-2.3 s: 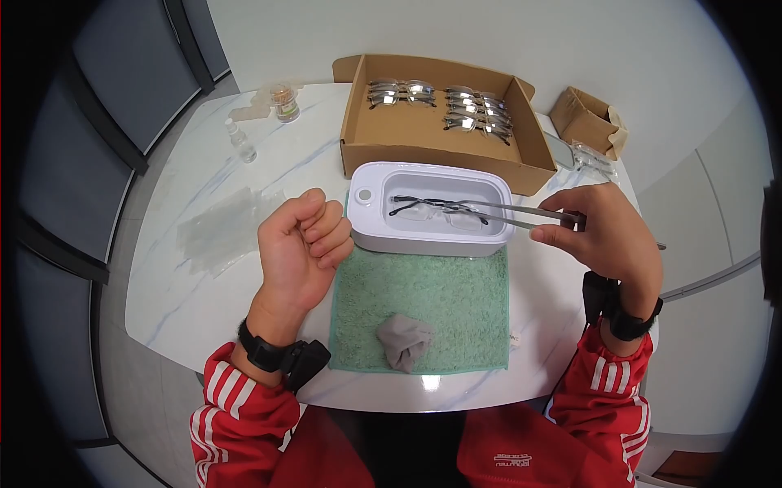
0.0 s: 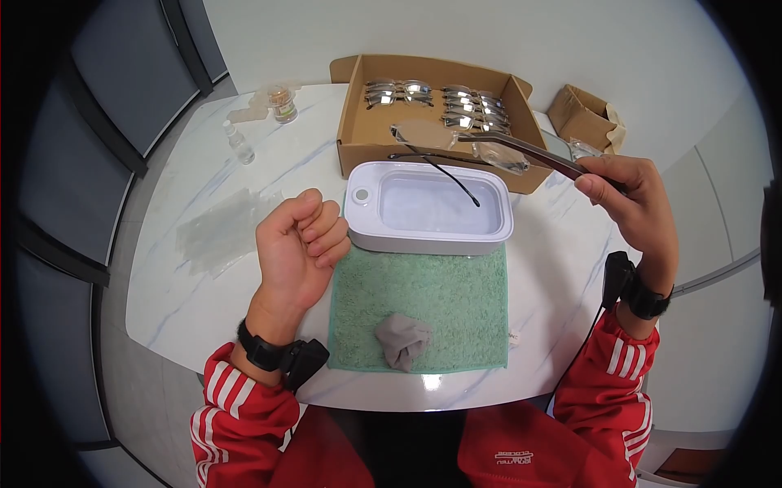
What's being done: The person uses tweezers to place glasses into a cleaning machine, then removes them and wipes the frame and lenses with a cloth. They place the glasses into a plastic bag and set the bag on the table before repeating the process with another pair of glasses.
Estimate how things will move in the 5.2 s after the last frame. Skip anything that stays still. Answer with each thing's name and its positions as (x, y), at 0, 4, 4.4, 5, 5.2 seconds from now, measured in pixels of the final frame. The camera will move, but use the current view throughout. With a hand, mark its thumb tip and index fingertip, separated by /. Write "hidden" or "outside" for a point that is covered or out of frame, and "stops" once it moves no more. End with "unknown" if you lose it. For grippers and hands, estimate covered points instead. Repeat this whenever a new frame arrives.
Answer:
black-armed eyeglasses: (455, 149) (453, 127) (453, 129) (431, 265) (429, 281)
long metal tweezers: (550, 159) (534, 143) (538, 147) (533, 254) (524, 282)
right hand: (577, 181)/(576, 172) (562, 155)/(551, 168) (566, 160)/(557, 169) (558, 268)/(564, 253) (534, 296)/(541, 281)

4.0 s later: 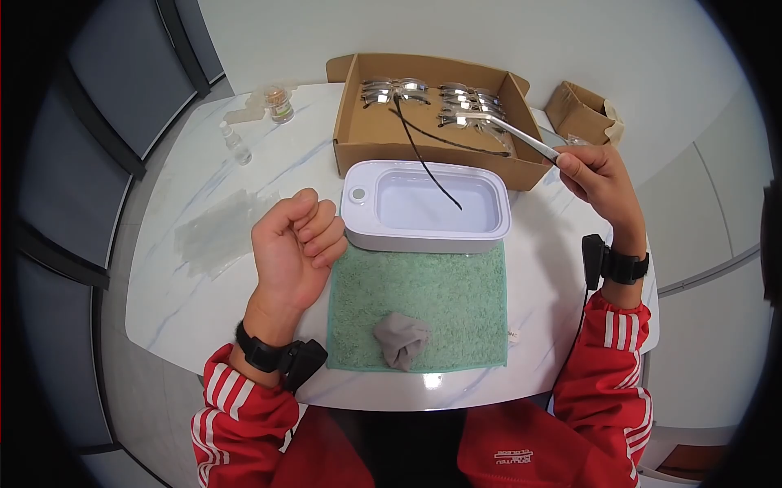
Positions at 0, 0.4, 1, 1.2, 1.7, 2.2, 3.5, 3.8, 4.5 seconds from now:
black-armed eyeglasses: (450, 126) (450, 128) (429, 265) (428, 281) stops
long metal tweezers: (532, 142) (536, 145) (530, 254) (521, 282) (527, 297) (614, 211) (557, 195) stops
right hand: (559, 154)/(549, 166) (563, 159)/(554, 167) (556, 267)/(561, 253) (532, 295)/(539, 281) (523, 312)/(529, 290) (608, 250)/(613, 233) (561, 195)/(571, 230) (568, 195)/(579, 227) (587, 193)/(593, 225)

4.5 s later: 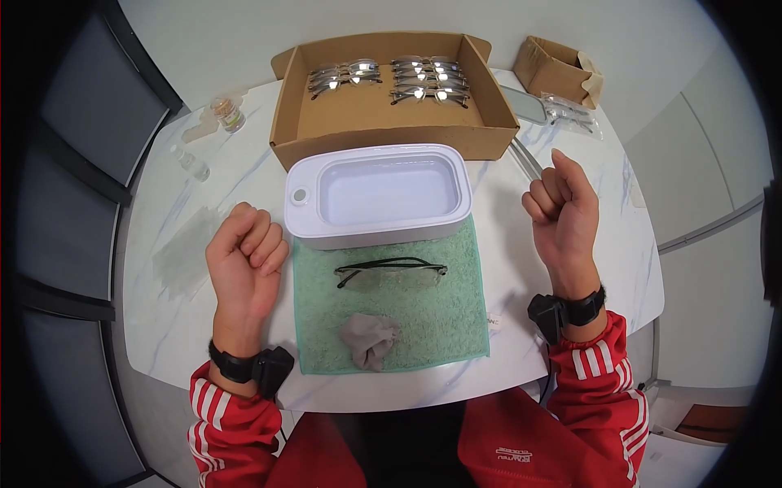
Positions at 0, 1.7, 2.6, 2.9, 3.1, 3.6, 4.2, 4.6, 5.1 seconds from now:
black-armed eyeglasses: (391, 272) (391, 272) (391, 272) (391, 272) (391, 272) (406, 269) (369, 240) (362, 237) (404, 293)
left hand: (248, 209)/(239, 238) (252, 210)/(240, 240) (250, 210)/(239, 239) (279, 228)/(257, 252) (334, 271)/(320, 271) (379, 280)/(373, 279) (339, 249)/(346, 247) (330, 239)/(342, 241) (376, 293)/(375, 287)

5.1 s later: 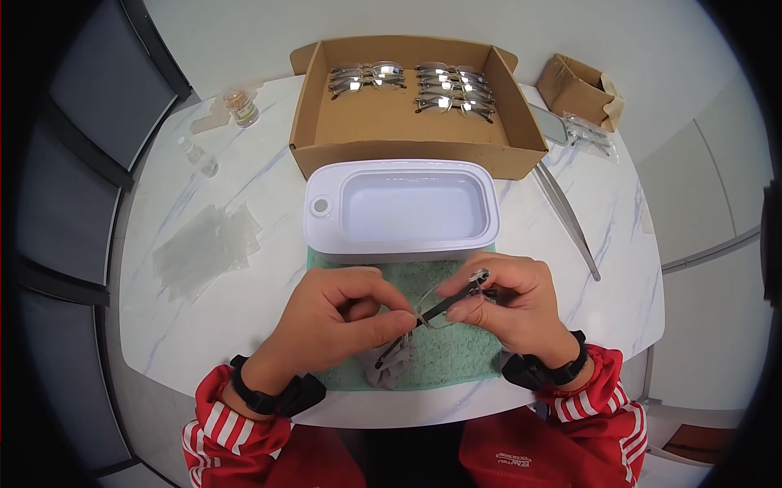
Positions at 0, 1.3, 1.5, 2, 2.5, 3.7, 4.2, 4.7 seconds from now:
black-armed eyeglasses: (428, 317) (426, 343) (423, 342) (423, 322) (426, 327) (392, 279) (365, 261) (351, 340)
left hand: (406, 322)/(405, 316) (416, 359)/(418, 348) (416, 360)/(411, 353) (401, 313)/(409, 313) (411, 336)/(410, 324) (376, 290)/(380, 293) (314, 249)/(339, 259) (306, 325)/(328, 346)
right hand: (450, 313)/(451, 295) (450, 326)/(431, 309) (445, 329)/(428, 312) (449, 310)/(453, 314) (452, 304)/(450, 308) (470, 272)/(467, 278) (497, 264)/(479, 274) (463, 310)/(457, 311)

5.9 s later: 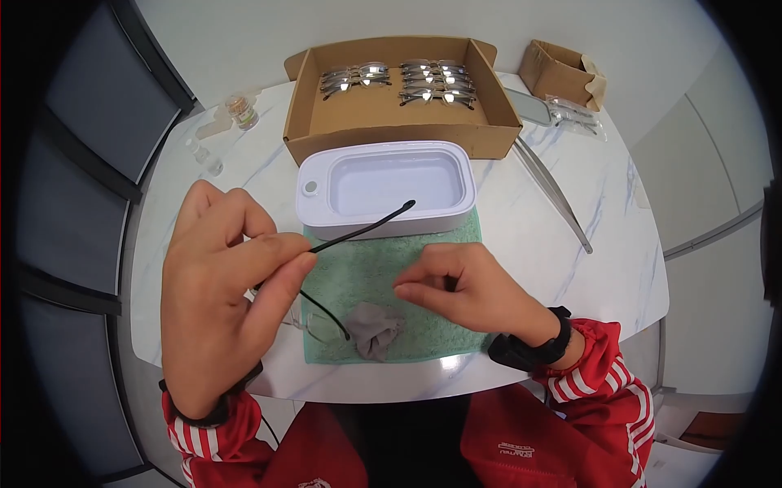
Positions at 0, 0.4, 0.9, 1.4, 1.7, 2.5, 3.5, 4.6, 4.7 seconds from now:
black-armed eyeglasses: (312, 283) (298, 292) (337, 286) (369, 288) (376, 289) (346, 299) (342, 290) stops
small grey cleaning cloth: (374, 329) (373, 334) (439, 268) (402, 281) (402, 276) (419, 287) (418, 275) stops
left hand: (296, 265)/(296, 250) (288, 276)/(287, 260) (341, 276)/(337, 269) (366, 276)/(370, 272) (370, 276)/(371, 275) (344, 263)/(336, 257) (339, 251)/(331, 250) stops
right hand: (408, 292)/(404, 285) (398, 330)/(389, 314) (459, 265)/(456, 257) (409, 284)/(407, 274) (410, 282)/(405, 273) (433, 282)/(434, 275) (436, 272)/(440, 264) (436, 279)/(442, 258) (442, 280)/(445, 254)

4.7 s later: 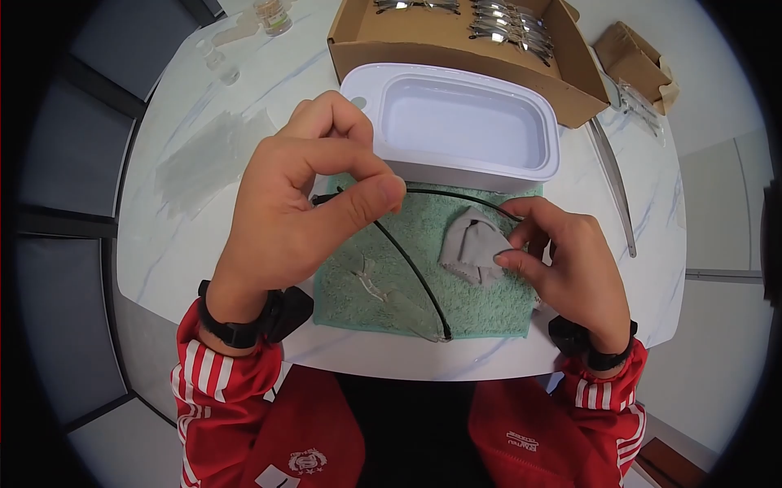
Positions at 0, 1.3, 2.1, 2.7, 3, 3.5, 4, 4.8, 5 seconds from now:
black-armed eyeglasses: (391, 256) (399, 254) (429, 269) (398, 243) (403, 250) (416, 243) (396, 238) (413, 240) (421, 233)
small grey cleaning cloth: (474, 245) (465, 256) (501, 267) (481, 254) (484, 250) (465, 234) (469, 244) (470, 239) (463, 250)
left hand: (397, 197)/(379, 200) (412, 225)/(399, 219) (430, 240)/(420, 228) (397, 179)/(391, 194) (402, 208)/(389, 218) (440, 259)/(433, 244) (410, 218)/(394, 212) (453, 260)/(432, 231) (447, 254)/(423, 223)
right hand: (505, 256)/(514, 226) (495, 244)/(493, 230) (488, 253)/(490, 238) (512, 242)/(515, 230) (521, 233)/(515, 226) (485, 271)/(486, 257) (495, 255)/(506, 243) (485, 272)/(497, 259) (488, 269)/(496, 255)

